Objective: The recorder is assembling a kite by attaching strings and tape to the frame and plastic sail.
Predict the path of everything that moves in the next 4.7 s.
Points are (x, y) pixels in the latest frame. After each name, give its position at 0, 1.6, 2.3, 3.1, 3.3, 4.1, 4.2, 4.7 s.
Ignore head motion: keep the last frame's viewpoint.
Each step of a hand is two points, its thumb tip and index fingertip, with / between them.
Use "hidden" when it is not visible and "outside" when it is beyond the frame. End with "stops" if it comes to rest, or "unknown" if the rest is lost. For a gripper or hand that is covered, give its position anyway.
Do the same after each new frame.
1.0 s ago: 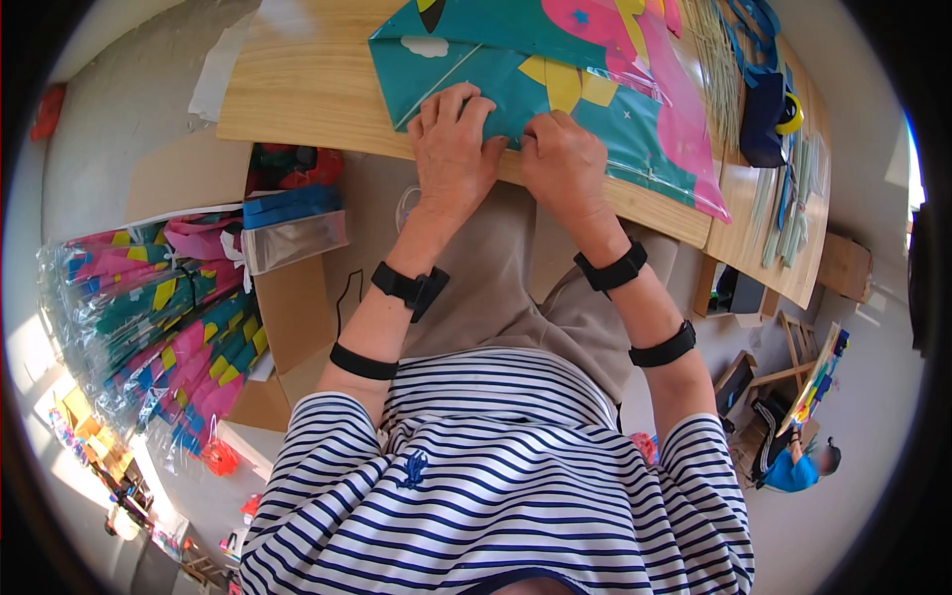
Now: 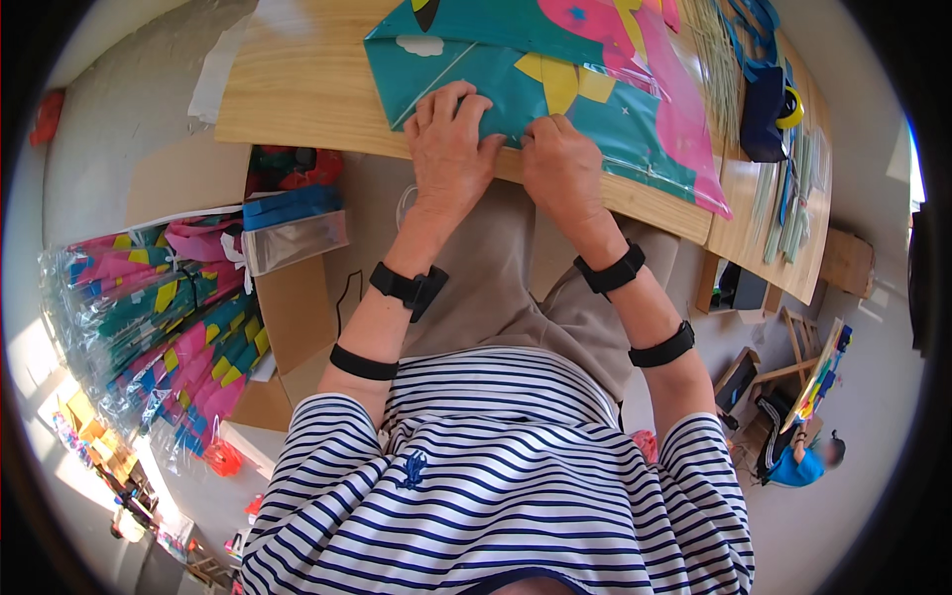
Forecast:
left hand: (494, 140)/(489, 107) (489, 141)/(489, 116) (491, 125)/(499, 110) (507, 129)/(514, 118) (513, 133)/(520, 123) (514, 129)/(513, 116) (512, 131)/(511, 115) (510, 128)/(506, 112)
right hand: (531, 143)/(538, 139) (564, 134)/(567, 132) (533, 135)/(541, 135) (541, 143)/(548, 137) (536, 144)/(543, 132) (546, 146)/(546, 123) (547, 145)/(547, 121) (553, 137)/(552, 120)

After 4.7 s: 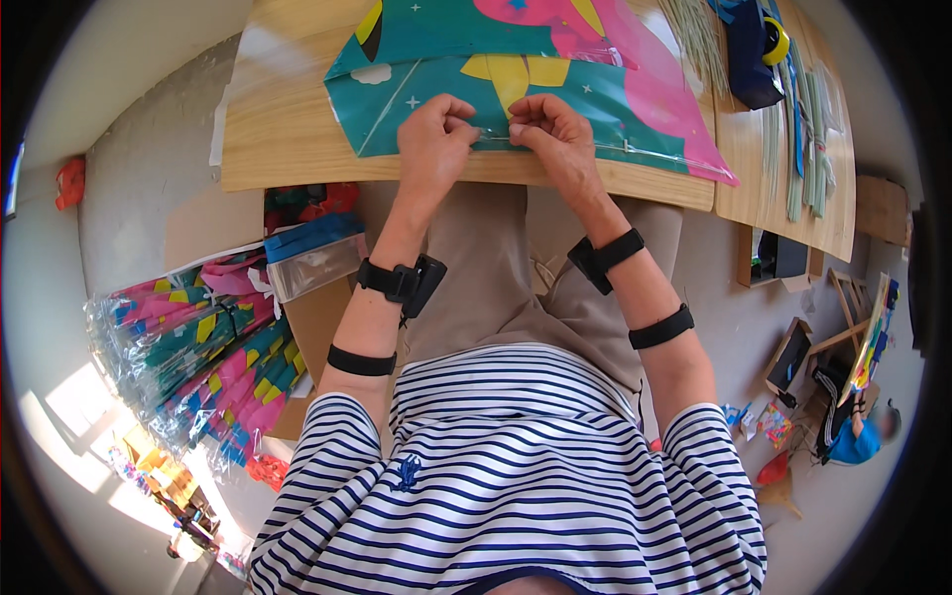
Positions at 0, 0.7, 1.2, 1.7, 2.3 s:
left hand: (476, 131)/(471, 116) (470, 131)/(468, 114) (472, 131)/(465, 111) (460, 138)/(454, 116) (512, 217)/(506, 140)

